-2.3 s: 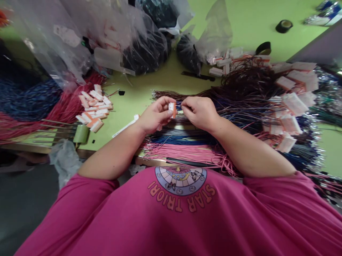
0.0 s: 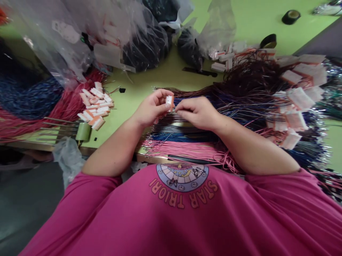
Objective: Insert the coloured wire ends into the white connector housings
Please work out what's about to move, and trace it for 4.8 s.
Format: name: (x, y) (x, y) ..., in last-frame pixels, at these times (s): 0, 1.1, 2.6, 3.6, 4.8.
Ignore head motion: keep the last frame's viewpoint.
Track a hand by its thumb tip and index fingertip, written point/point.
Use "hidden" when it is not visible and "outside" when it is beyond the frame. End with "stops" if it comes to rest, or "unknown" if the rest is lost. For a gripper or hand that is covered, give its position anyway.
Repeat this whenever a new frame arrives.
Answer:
white and orange connector housing: (169, 101) (173, 105) (171, 104) (174, 109) (169, 103)
left hand: (173, 108)/(172, 96) (178, 109)/(175, 100) (174, 109)/(173, 98) (180, 115)/(176, 107) (172, 107)/(171, 98)
right hand: (178, 113)/(173, 117) (182, 107)/(182, 110) (173, 138)/(168, 138) (184, 113)/(184, 118) (189, 137)/(189, 141)

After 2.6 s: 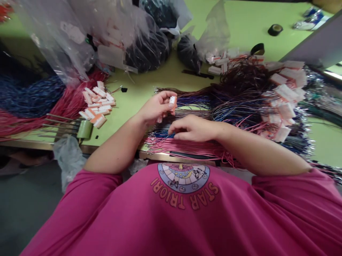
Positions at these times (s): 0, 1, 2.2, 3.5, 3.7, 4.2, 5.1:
white and orange connector housing: (173, 102) (176, 107) (171, 101) (175, 107) (175, 107) (176, 107) (177, 110)
left hand: (177, 107)/(175, 96) (183, 111)/(178, 105) (174, 105)/(173, 97) (179, 112)/(177, 103) (180, 113)/(177, 103) (181, 113)/(178, 102) (185, 117)/(178, 107)
right hand: (176, 133)/(171, 134) (185, 111)/(184, 116) (190, 134)/(190, 138) (186, 149)/(178, 152) (167, 143)/(162, 149) (188, 112)/(187, 116) (183, 115)/(180, 118)

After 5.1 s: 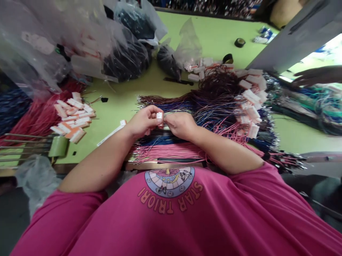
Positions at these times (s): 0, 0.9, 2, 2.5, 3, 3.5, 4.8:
white and orange connector housing: (160, 117) (154, 112) (158, 115) (159, 115) (158, 116) (160, 118) (243, 82)
left hand: (168, 124)/(161, 114) (158, 116)/(158, 107) (164, 121)/(163, 108) (166, 121)/(163, 110) (166, 123)/(162, 111) (168, 123)/(164, 113) (147, 111)/(148, 101)
right hand: (167, 121)/(165, 124) (180, 153)/(182, 158) (170, 122)/(169, 125) (169, 124)/(169, 130) (168, 123)/(169, 130) (165, 125)/(163, 131) (241, 86)/(249, 88)

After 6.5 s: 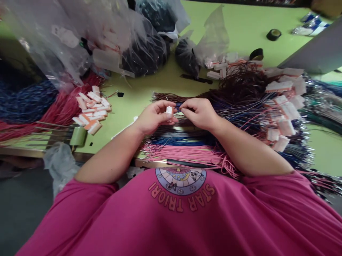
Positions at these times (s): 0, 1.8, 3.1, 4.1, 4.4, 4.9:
white and orange connector housing: (169, 111) (160, 101) (172, 115) (173, 113) (174, 114) (173, 117)
left hand: (175, 117)/(174, 105) (165, 100)/(159, 94) (176, 116)/(174, 107) (179, 119)/(174, 109) (180, 120)/(174, 111) (180, 120)/(175, 112)

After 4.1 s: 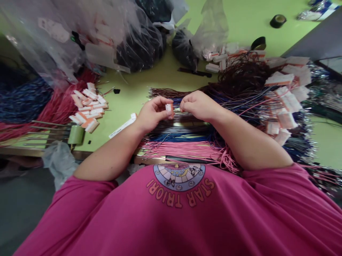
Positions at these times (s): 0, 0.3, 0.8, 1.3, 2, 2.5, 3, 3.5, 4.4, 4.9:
white and orange connector housing: (169, 109) (171, 110) (170, 113) (169, 110) (159, 97) (160, 99) (167, 107) (167, 108) (169, 110) (162, 103)
left hand: (176, 114)/(171, 104) (177, 115)/(172, 107) (177, 115)/(172, 108) (175, 112)/(170, 105) (161, 99)/(159, 90) (164, 102)/(162, 93) (170, 108)/(169, 99) (172, 111)/(169, 101) (175, 114)/(171, 106) (167, 105)/(165, 97)
right hand: (182, 107)/(182, 113) (180, 107)/(177, 114) (173, 107)/(173, 114) (179, 104)/(178, 109) (186, 114)/(185, 116) (185, 120)/(178, 116) (181, 108)/(176, 108) (180, 108)/(179, 109) (174, 111)/(174, 113) (179, 109)/(177, 111)

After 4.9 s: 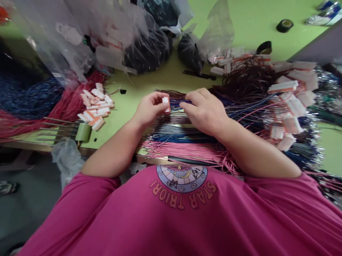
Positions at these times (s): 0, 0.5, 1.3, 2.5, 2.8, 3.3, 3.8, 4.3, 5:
white and orange connector housing: (166, 104) (167, 104) (169, 106) (171, 109) (171, 110) (175, 111) (167, 102) stops
left hand: (171, 106)/(170, 98) (170, 108)/(169, 96) (174, 111)/(172, 99) (176, 113)/(174, 102) (178, 115)/(175, 104) (180, 118)/(176, 107) (171, 106)/(169, 96) (171, 106)/(170, 97) (171, 109)/(171, 99)
right hand: (183, 110)/(181, 112) (183, 129)/(182, 132) (191, 129)/(186, 131) (182, 111)/(182, 117) (182, 111)/(181, 118) (179, 112)/(181, 120) (192, 124)/(193, 127) (195, 138)/(192, 141) (199, 137)/(195, 142)

